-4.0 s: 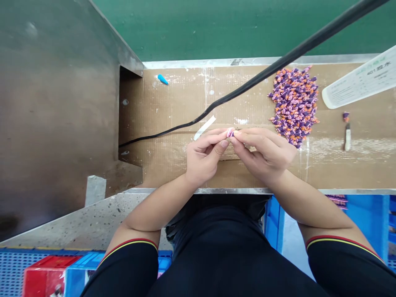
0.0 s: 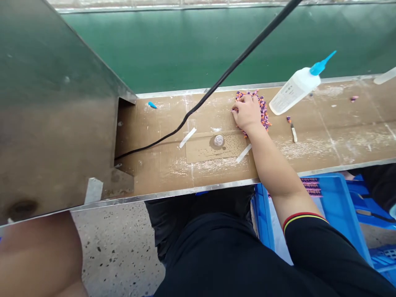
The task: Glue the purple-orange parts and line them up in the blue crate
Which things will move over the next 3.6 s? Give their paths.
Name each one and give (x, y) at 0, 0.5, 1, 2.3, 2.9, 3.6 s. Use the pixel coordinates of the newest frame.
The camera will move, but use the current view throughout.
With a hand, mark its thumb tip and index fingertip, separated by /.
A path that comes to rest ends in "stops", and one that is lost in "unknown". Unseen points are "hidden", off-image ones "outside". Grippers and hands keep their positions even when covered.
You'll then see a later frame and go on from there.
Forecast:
small purple-orange part: hidden (223, 127) (217, 137) (232, 136) (225, 128) (207, 137)
small pink piece: hidden hidden (116, 206) (203, 136) (202, 134) (200, 134)
right hand: (232, 109)/(232, 111) (225, 128)/(222, 129) (220, 136)/(217, 141) (234, 135)/(231, 139) (226, 129)/(225, 131) (208, 139)/(207, 141)

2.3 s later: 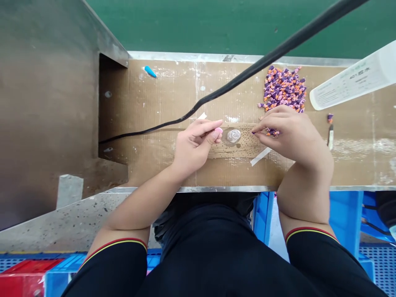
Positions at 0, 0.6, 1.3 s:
small purple-orange part: (252, 132) (250, 124) (223, 136)
right hand: (256, 132)/(251, 136) (251, 126)/(249, 128) (225, 139)/(223, 141)

